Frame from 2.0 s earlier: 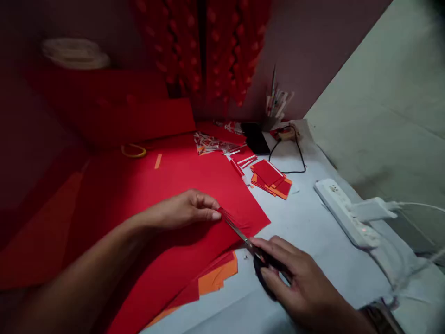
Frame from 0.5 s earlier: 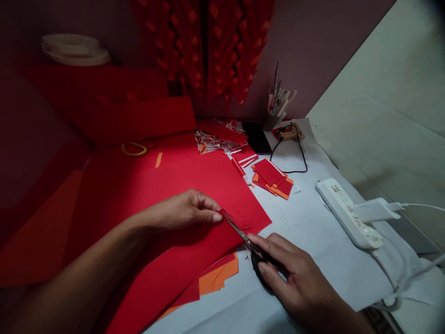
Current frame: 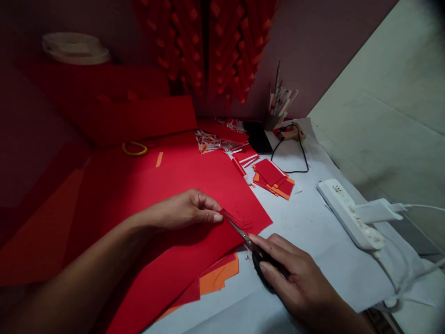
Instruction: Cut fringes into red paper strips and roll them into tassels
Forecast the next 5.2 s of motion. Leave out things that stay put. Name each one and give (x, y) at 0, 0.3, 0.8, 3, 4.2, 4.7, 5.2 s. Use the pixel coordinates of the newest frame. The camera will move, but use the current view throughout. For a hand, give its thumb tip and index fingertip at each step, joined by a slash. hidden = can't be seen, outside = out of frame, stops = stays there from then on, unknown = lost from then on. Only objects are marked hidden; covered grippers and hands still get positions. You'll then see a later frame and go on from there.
black-handled scissors: (255, 250) (255, 250) (254, 250) hidden (260, 240) (256, 242) (257, 242)
red paper strip with fringed end: (188, 250) (188, 250) (188, 252) (181, 206) (186, 214) (190, 213) (193, 216)
left hand: (226, 220)/(217, 230) (227, 221)/(214, 230) (226, 223)/(220, 235) (211, 180)/(202, 187) (219, 187)/(214, 188) (223, 183)/(216, 184) (226, 188)/(218, 189)

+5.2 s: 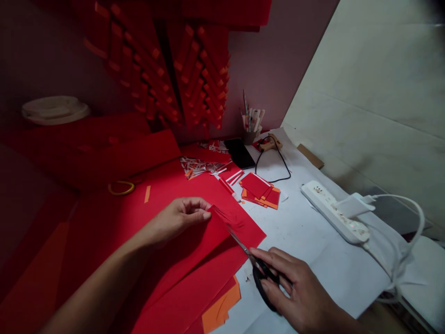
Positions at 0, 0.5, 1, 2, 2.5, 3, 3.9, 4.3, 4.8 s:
red paper strip with fringed end: (188, 250) (189, 251) (189, 252) (189, 252) (189, 252) (189, 253) (191, 258) (193, 262) (193, 262)
left hand: (216, 215)/(209, 216) (217, 215)/(210, 217) (217, 216)/(210, 217) (217, 216)/(210, 219) (218, 217)/(211, 219) (218, 217)/(211, 220) (222, 221)/(214, 225) (225, 227)/(219, 232) (225, 227)/(218, 232)

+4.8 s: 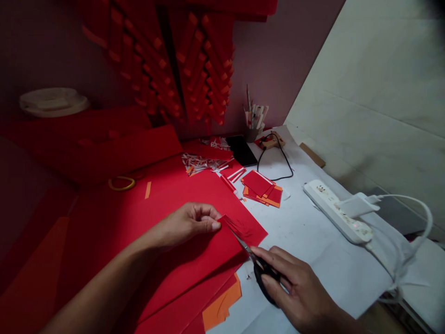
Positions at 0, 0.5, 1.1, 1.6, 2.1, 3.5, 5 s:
black-handled scissors: (254, 258) (255, 258) (254, 258) (254, 258) (255, 258) (264, 263) (258, 266)
red paper strip with fringed end: (194, 259) (195, 260) (196, 261) (196, 262) (197, 262) (191, 250) (192, 249)
left hand: (226, 224)/(219, 229) (228, 227)/(221, 231) (230, 226)/(222, 232) (230, 227)/(222, 234) (230, 228)/(222, 234) (221, 212)/(217, 214) (220, 212)/(215, 216)
right hand: (266, 278)/(248, 254) (266, 279)/(247, 252) (266, 278)/(247, 252) (266, 280)/(247, 253) (266, 279)/(247, 254) (276, 287)/(255, 258) (268, 289)/(249, 260)

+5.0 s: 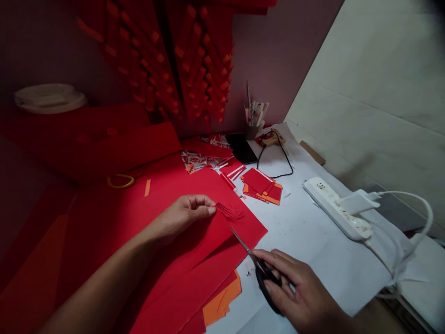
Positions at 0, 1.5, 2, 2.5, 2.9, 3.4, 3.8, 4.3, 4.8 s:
red paper strip with fringed end: (191, 246) (192, 247) (193, 248) (193, 249) (196, 255) (196, 255) (197, 258) stops
left hand: (219, 209)/(215, 213) (221, 211)/(214, 216) (223, 212)/(215, 218) (222, 212)/(215, 219) (228, 219)/(221, 224) stops

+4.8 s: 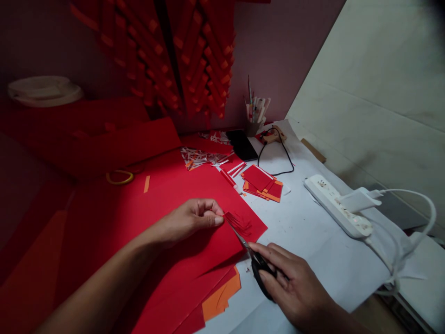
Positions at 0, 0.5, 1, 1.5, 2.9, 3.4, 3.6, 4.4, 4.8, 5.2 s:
black-handled scissors: (252, 253) (252, 254) (253, 255) (270, 268) (253, 258) (255, 257) (255, 256) (254, 256) (253, 256) (251, 254)
red paper strip with fringed end: (196, 255) (197, 257) (197, 257) (192, 246) (192, 244) (193, 243) (192, 244) (195, 249) stops
left hand: (228, 218)/(220, 222) (230, 221)/(221, 225) (230, 223)/(221, 225) (222, 208)/(214, 211) (221, 208)/(213, 210) (222, 207)/(213, 210) (223, 207)/(213, 211) (227, 213)/(216, 219) (226, 216)/(218, 219) (227, 218)/(219, 221)
right hand: (262, 275)/(245, 248) (262, 274)/(244, 249) (263, 276)/(243, 251) (282, 294)/(261, 262) (264, 280)/(246, 252) (264, 277)/(247, 252) (264, 276)/(247, 251) (263, 277)/(246, 250) (261, 278)/(245, 250) (259, 276)/(244, 249)

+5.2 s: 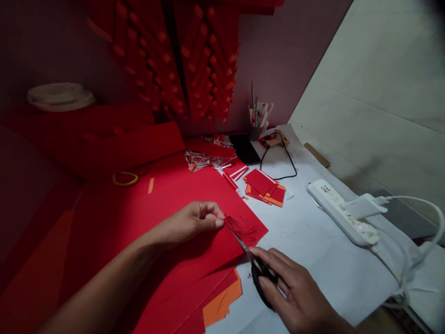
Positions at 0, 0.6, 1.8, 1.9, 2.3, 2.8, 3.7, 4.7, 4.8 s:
black-handled scissors: (253, 259) (252, 259) (268, 278) (267, 276) (261, 266) (259, 265) stops
red paper strip with fringed end: (196, 255) (196, 259) (192, 256) (189, 250) (188, 250) (189, 249) (192, 248) stops
left hand: (230, 221)/(221, 224) (231, 225)/(223, 229) (225, 216)/(220, 217) (222, 211)/(216, 213) stops
right hand: (262, 282)/(246, 253) (261, 283)/(245, 254) (277, 304)/(259, 270) (277, 302)/(259, 268) (271, 290)/(255, 259) (269, 291)/(252, 261) (264, 289)/(247, 255) (266, 284)/(248, 255) (265, 284)/(248, 255)

